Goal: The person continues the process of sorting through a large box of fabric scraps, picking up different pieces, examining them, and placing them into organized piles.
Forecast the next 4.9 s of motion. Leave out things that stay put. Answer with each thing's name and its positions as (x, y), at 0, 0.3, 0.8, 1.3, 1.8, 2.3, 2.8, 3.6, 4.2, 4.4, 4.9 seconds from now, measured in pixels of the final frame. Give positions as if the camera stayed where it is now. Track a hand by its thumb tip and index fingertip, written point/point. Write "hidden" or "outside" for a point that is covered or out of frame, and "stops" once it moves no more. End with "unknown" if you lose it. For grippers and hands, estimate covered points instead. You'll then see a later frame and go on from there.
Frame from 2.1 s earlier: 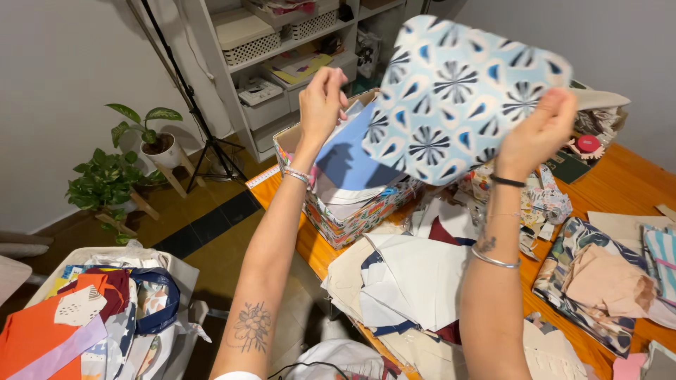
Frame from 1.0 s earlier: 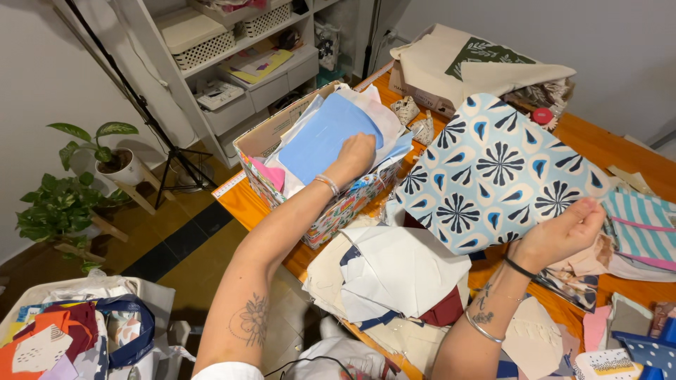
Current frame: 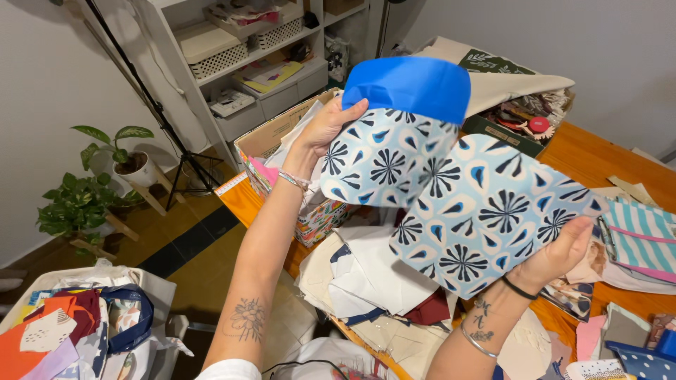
light blue floral fabric panel: (488, 214) (442, 206) (491, 215) (469, 219) (621, 308) outside (576, 310) stops
floral fabric panel with solid blue lining: (393, 135) (366, 159) (385, 165) (512, 155) (666, 248) outside hidden hidden hidden hidden hidden
beige colorful-print fabric with white back: (301, 132) (301, 132) (301, 132) (301, 132) (301, 132) (301, 132) (301, 132) (323, 127) (312, 124) (309, 111) (295, 116)
left hand: (367, 105)/(371, 105) (354, 128)/(354, 126) (395, 145)/(400, 137) (457, 199)/(473, 193) (598, 271)/(616, 227) (642, 314)/(665, 285) (417, 156)/(424, 141) (337, 135)/(333, 137) (329, 132)/(328, 137) (334, 146)/(336, 127) (316, 125)/(322, 109)
right hand: (590, 221)/(581, 199) (530, 189)/(512, 185) (579, 209)/(564, 196) (546, 207)/(532, 206) outside outside (473, 197)/(484, 174) (376, 133)/(383, 116) (351, 139)/(368, 118) (352, 128)/(352, 112) (346, 140)/(343, 123)

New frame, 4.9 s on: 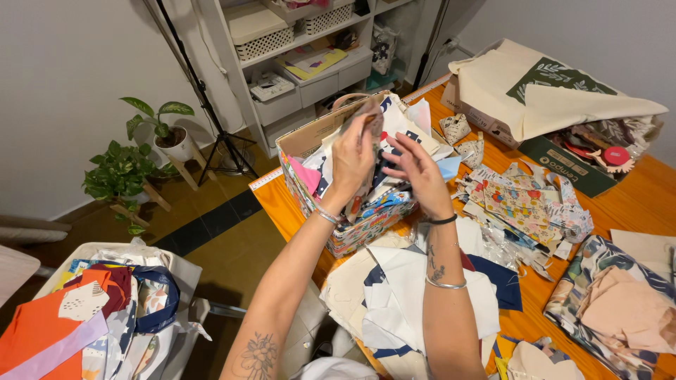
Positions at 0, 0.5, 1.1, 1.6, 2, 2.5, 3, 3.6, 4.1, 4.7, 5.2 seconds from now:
beige colorful-print fabric with white back: (357, 132) (415, 168) (538, 121) (528, 213) (533, 219) stops
narrow white fabric strip: hidden hidden (351, 135) (384, 141) (438, 145) (463, 107) (458, 151) (518, 182) (503, 212) stops
white fabric with colorful bears: (393, 125) (393, 125) (393, 125) (393, 125) (393, 125) (393, 125) (393, 125) (393, 125) (393, 125) (393, 125) (371, 125)
left hand: (367, 130)/(376, 114) (416, 135)/(416, 105) (356, 166)/(352, 151) (384, 119)/(392, 104) (440, 118)/(447, 106) (423, 133)/(429, 130) (450, 147)/(458, 145) (400, 149)/(382, 131) (377, 127)/(374, 130) (376, 152)/(359, 133) (364, 141)/(364, 143)
right hand: (401, 154)/(397, 133) (433, 159)/(448, 132) (557, 177)/(567, 131) (484, 204)/(491, 176) (438, 159)/(450, 135) (482, 158)/(486, 146) (460, 157)/(464, 145) (519, 186)/(536, 172) (452, 157)/(458, 137) (507, 165)/(532, 151) (496, 168)/(538, 152)

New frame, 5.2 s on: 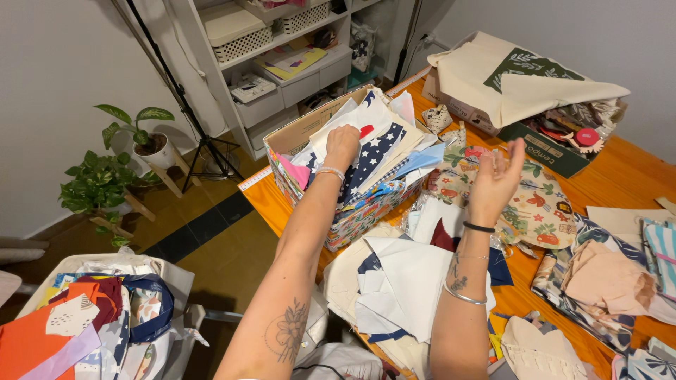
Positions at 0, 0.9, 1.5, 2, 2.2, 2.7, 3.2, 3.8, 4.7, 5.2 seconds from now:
white fabric with colorful bears: (361, 121) (349, 202) (423, 220) (477, 216) (488, 216) (551, 232) outside outside outside outside
narrow navy star-print fabric: (372, 156) (372, 156) (372, 156) (372, 156) (372, 156) (372, 156) (372, 156) (372, 156) (372, 156) (357, 165)
left hand: (352, 139)/(352, 141) (346, 63)/(352, 70) (384, 136)/(387, 65) (395, 108)/(374, 88) (382, 86)/(378, 81) (431, 56)/(440, 48) outside (637, 306)/(659, 313) (517, 206)/(527, 195) (379, 161)/(348, 133)
right hand: (484, 157)/(522, 140) (418, 127)/(416, 119) (529, 101)/(529, 106) (607, 121)/(604, 125) (650, 143)/(640, 141) outside outside/(651, 255) outside (659, 289)/outside (366, 178)/(368, 174)

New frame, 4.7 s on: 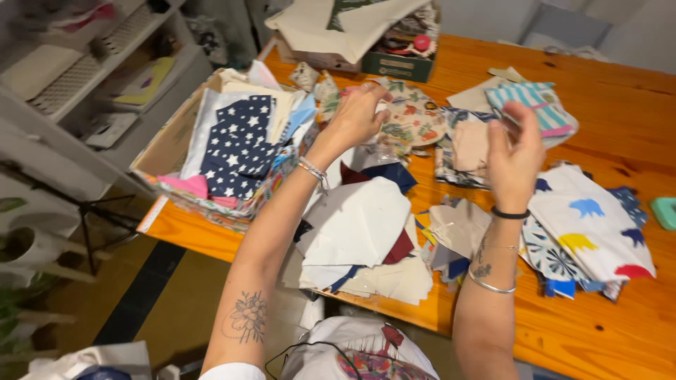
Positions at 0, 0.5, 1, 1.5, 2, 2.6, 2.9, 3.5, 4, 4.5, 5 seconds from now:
narrow navy star-print fabric: (243, 153) (241, 139) (226, 127) (289, 105) (309, 115) (317, 114) (315, 113) (273, 108) (264, 66) (287, 84) (417, 56)
large navy star-print fabric: (222, 137) (222, 137) (222, 137) (239, 142) (243, 139) (235, 137) (237, 136) (186, 59) (206, 74) (269, 54) (378, 112)
left hand: (387, 113)/(391, 101) (262, 133)/(220, 121) (249, 115)/(244, 106) (257, 152)/(212, 124) (250, 146)/(219, 137) (225, 126)/(201, 117) (228, 111)/(217, 107) (146, 15)/(141, 26) (112, 2)/outside (207, 40)/(235, 12) (401, 70)/(396, 64)
right hand: (494, 122)/(508, 102) (254, 152)/(256, 148) (243, 133)/(249, 93) (319, 90)/(315, 71) (335, 91)/(324, 89) (336, 92)/(333, 97) (332, 90)/(329, 96) (284, 90)/(281, 67) (284, 81)/(293, 84) (319, 51)/(312, 51) (403, 54)/(413, 43)

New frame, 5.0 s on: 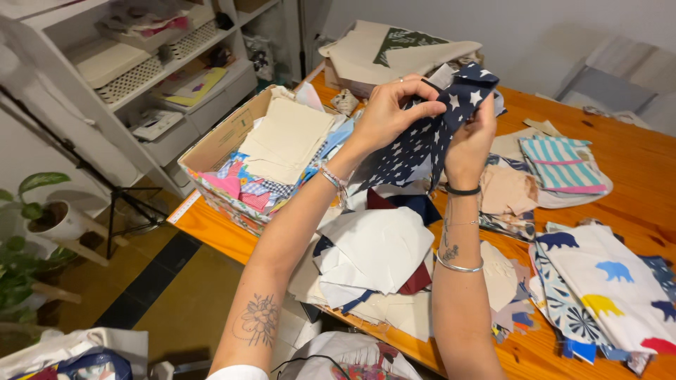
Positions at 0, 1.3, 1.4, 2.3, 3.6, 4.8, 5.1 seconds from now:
narrow navy star-print fabric: (463, 97) (546, 173) (545, 176) (628, 243) (620, 287) stops
large navy star-print fabric: (417, 142) (514, 182) (519, 183) (605, 246) (599, 287) stops
stack of white, maroon and navy scraps: (375, 253) (375, 253) (375, 253) (375, 253) (369, 252) (357, 211) (358, 206)
clear plastic sheet: hidden hidden hidden hidden hidden (392, 224) (436, 224)
left hand: (444, 108)/(440, 102) (563, 136)/(582, 129) (574, 166)/(587, 131) (572, 238)/(542, 204) (373, 295)/(401, 238) (354, 208)/(347, 213) (343, 206)/(339, 225)
right hand: (448, 94)/(459, 85) (601, 151)/(613, 162) (591, 158)/(607, 164) outside (404, 221)/(398, 210) (383, 234)/(390, 214) (462, 212)/(460, 212)

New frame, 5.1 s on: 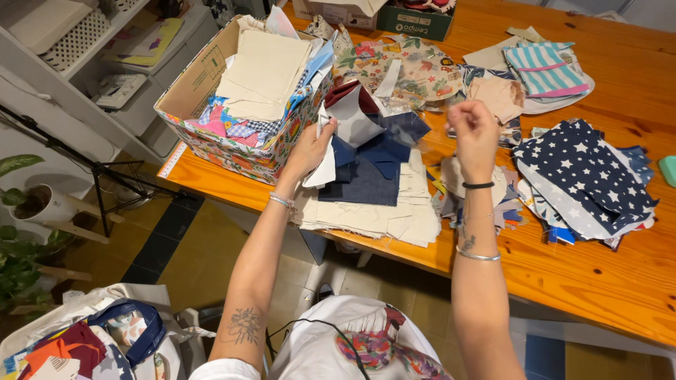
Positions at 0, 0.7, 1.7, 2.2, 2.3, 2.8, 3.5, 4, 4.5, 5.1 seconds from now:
small clear plastic scrap: hidden hidden hidden hidden hidden hidden hidden (364, 81) (485, 64) (587, 128)
stack of white, maroon and navy scraps: (349, 127) (371, 166) stops
clear plastic sheet: (428, 125) (459, 125) (487, 112) (510, 108) (516, 108) (566, 125) (597, 149) (584, 146) (613, 137) (615, 130)
left hand: (334, 123)/(333, 145) (426, 132)/(421, 103) (443, 116)/(456, 113) (491, 138)/(485, 115) (493, 142)/(491, 134) (524, 149)/(521, 151) (390, 91)/(383, 87) (384, 91)/(381, 87) (505, 56)/(492, 52) (573, 125)/(593, 98)
right hand: (453, 107)/(451, 108) (501, 122)/(494, 123) (520, 109)/(512, 117) (558, 113)/(546, 118) (564, 115)/(551, 120) (621, 131)/(602, 135) (649, 154)/(631, 156) (631, 146)/(615, 149) (635, 142)/(620, 139) (651, 146)/(632, 147)

